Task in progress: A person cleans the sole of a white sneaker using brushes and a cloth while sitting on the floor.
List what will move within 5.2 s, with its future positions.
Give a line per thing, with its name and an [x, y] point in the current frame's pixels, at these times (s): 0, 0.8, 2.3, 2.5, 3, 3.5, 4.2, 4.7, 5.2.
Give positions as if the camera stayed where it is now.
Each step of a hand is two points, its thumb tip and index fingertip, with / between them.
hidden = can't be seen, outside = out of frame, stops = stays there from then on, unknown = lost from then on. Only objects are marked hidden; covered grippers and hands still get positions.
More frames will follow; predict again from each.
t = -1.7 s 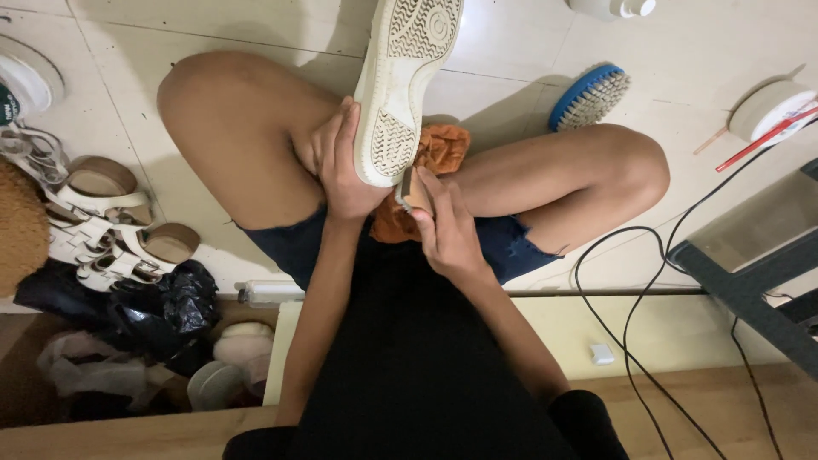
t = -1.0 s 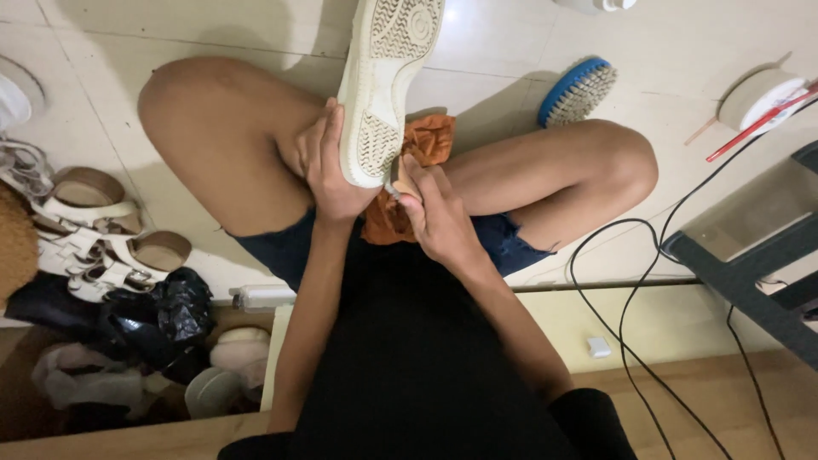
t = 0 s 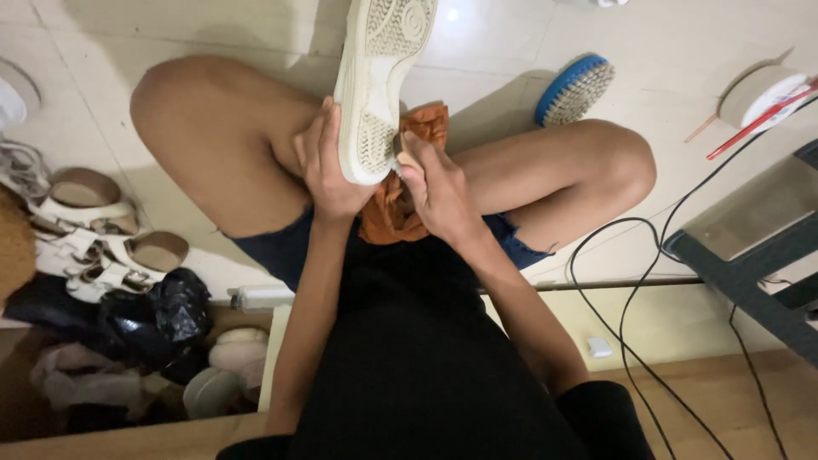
small wooden brush: [405, 156] [400, 170] [424, 140] [420, 143] [401, 154] [401, 131] [432, 151] [400, 175] [419, 150]
left hand: [384, 143]/[333, 104] [385, 140]/[327, 96] [394, 151]/[321, 96] [394, 156]/[321, 95] [392, 146]/[325, 97] [385, 138]/[327, 98] [388, 147]/[320, 99] [386, 142]/[321, 101] [393, 148]/[321, 100]
right hand: [400, 168]/[400, 132] [400, 189]/[401, 152] [453, 123]/[420, 111] [433, 150]/[419, 112] [401, 174]/[400, 141] [390, 144]/[389, 116] [447, 147]/[433, 114] [403, 194]/[402, 153] [430, 163]/[428, 123]

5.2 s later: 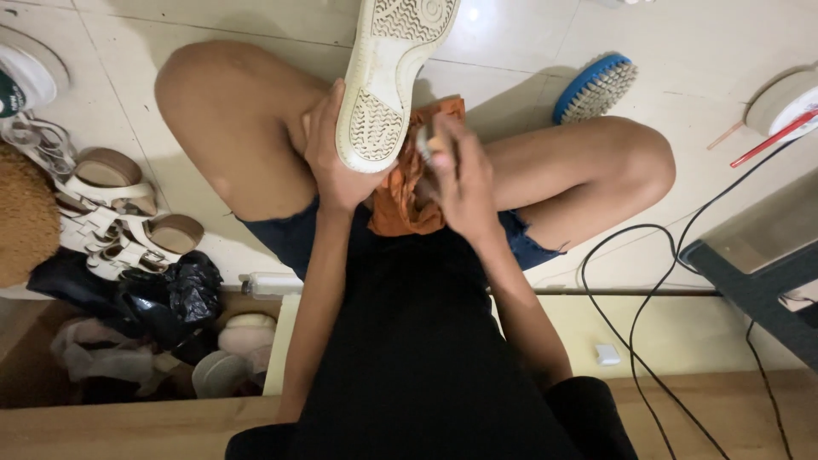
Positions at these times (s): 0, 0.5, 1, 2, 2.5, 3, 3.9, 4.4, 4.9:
white sneaker with green trim: [392, 61] [397, 65] [395, 63] [398, 76] stops
small wooden brush: [431, 143] [463, 52] [483, 74] stops
orange cloth: [404, 185] [404, 185] [404, 185] [404, 185] [404, 185] [404, 185] [403, 192] [409, 215] [416, 259]
left hand: [405, 141]/[335, 91] [394, 138]/[337, 93] [394, 154]/[342, 92] [389, 150]/[345, 101] [391, 159]/[347, 101] [390, 159]/[344, 101] [392, 160]/[347, 104] [384, 139]/[347, 103] [387, 159]/[349, 102]
right hand: [441, 156]/[441, 117] [486, 52]/[478, 44] [408, 131]/[397, 122] [403, 123]/[400, 100] [401, 94]/[403, 98] [522, 42]/[514, 47] [416, 100]/[437, 92] [409, 122]/[421, 105] [417, 173]/[417, 165]

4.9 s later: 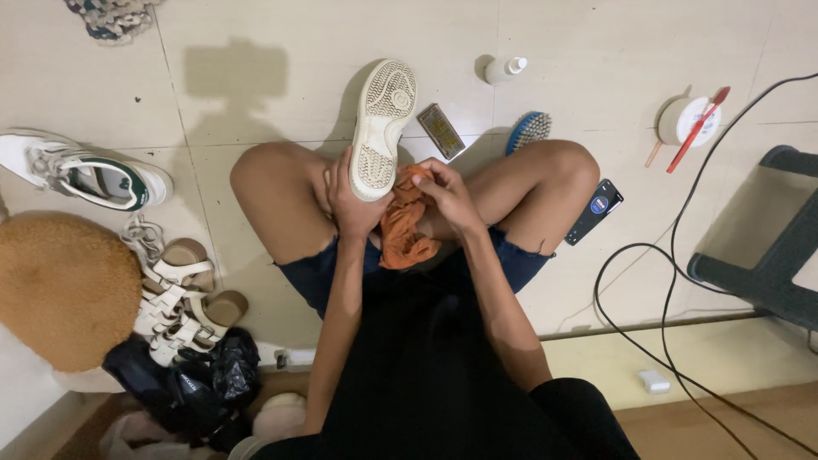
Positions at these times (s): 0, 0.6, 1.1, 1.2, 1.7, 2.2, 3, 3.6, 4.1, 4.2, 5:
orange cloth: [405, 220] [405, 223] [402, 228] [401, 226] [402, 220] [404, 214] [403, 206] [409, 194] [400, 200] [400, 197] [406, 185]
right hand: [401, 177]/[400, 173] [399, 167]/[393, 142] [387, 178]/[385, 155] [370, 164]/[379, 136] [367, 141]/[389, 125] [386, 140]/[395, 124] [382, 154]/[371, 145] [403, 125]/[401, 114] [387, 136]/[379, 122] [390, 138]/[386, 114] [394, 134]/[388, 120]

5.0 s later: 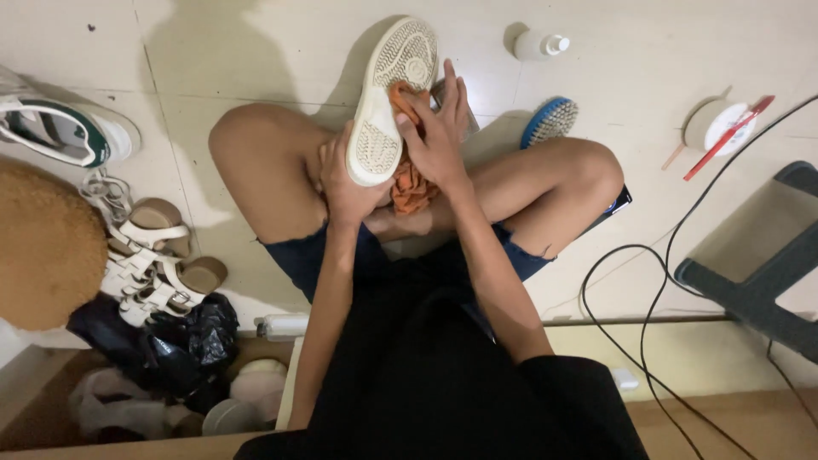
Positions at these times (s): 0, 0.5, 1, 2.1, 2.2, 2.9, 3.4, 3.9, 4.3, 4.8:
orange cloth: [410, 183] [387, 124] [388, 120] [390, 99] [401, 100] [411, 167] [409, 162] [406, 144] [402, 144] [399, 169]
right hand: [402, 115]/[396, 96] [372, 143]/[366, 128] [381, 134]/[377, 132] [387, 112]/[384, 100] [399, 114]/[393, 101] [410, 106]/[397, 93] [417, 162]/[409, 156] [408, 162]/[398, 140] [399, 164]/[397, 140] [404, 179]/[392, 159]

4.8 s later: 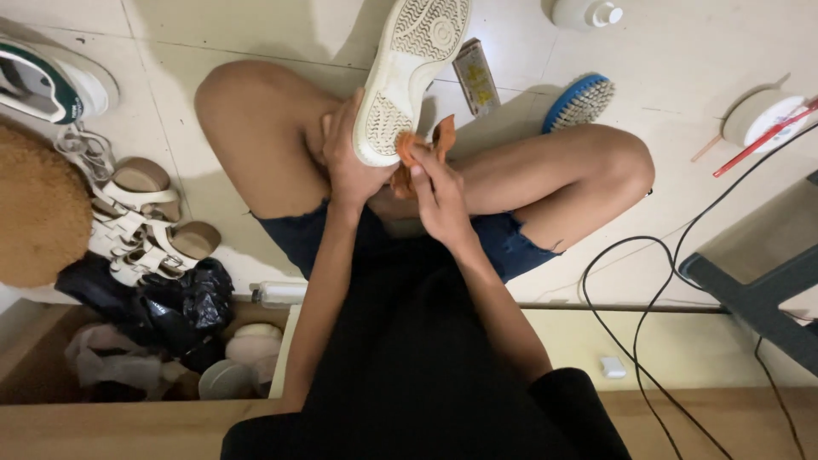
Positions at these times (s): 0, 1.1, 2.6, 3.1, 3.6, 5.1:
white sneaker with green trim: [408, 70] [419, 76] [438, 118] [379, 37] stops
orange cloth: [412, 153] [427, 164] [434, 195] [441, 245] [418, 284] [444, 349]
left hand: [402, 142]/[359, 90] [414, 155]/[364, 90] [400, 197]/[376, 117] [465, 283]/[452, 265] [438, 315]/[432, 300] [465, 459]/[478, 454]
right hand: [417, 166]/[405, 141] [429, 158]/[441, 135] [423, 206]/[429, 193] [485, 242]/[488, 221] [492, 300]/[483, 283] [467, 442]/[446, 421]

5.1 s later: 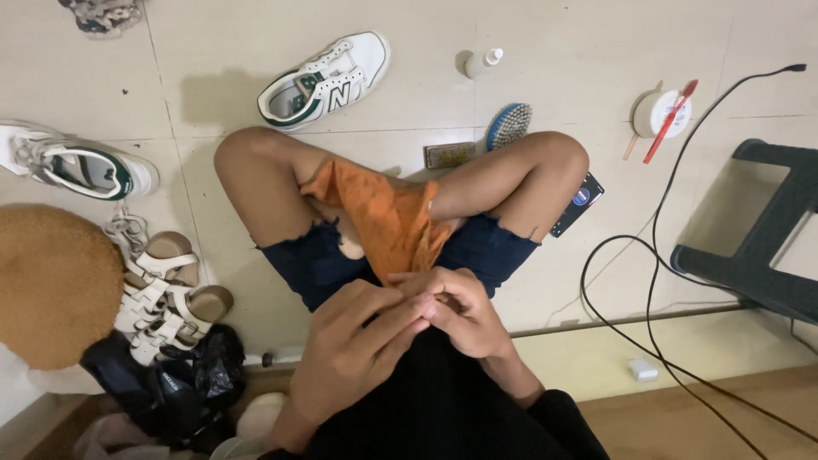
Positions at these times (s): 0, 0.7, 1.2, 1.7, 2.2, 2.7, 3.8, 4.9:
white sneaker with green trim: [326, 83] [326, 83] [326, 83] [326, 83] [335, 93] [377, 179] [366, 196] [365, 189]
orange cloth: [386, 222] [386, 223] [393, 219] [397, 213] [392, 214] [395, 236] [394, 230] [406, 222]
left hand: [425, 319]/[429, 299] [411, 298]/[416, 301] [425, 288]/[424, 293] [318, 143]/[290, 115] [312, 110]/[309, 124] [338, 183]/[321, 181] [367, 258]/[331, 208] [366, 249]/[344, 206]
right hand: [424, 305]/[412, 311] [416, 300]/[403, 295] [435, 292]/[428, 296] [438, 264]/[437, 257] [455, 245]/[450, 239] [392, 210]/[390, 204] [377, 227]/[378, 219] [353, 225]/[352, 224]

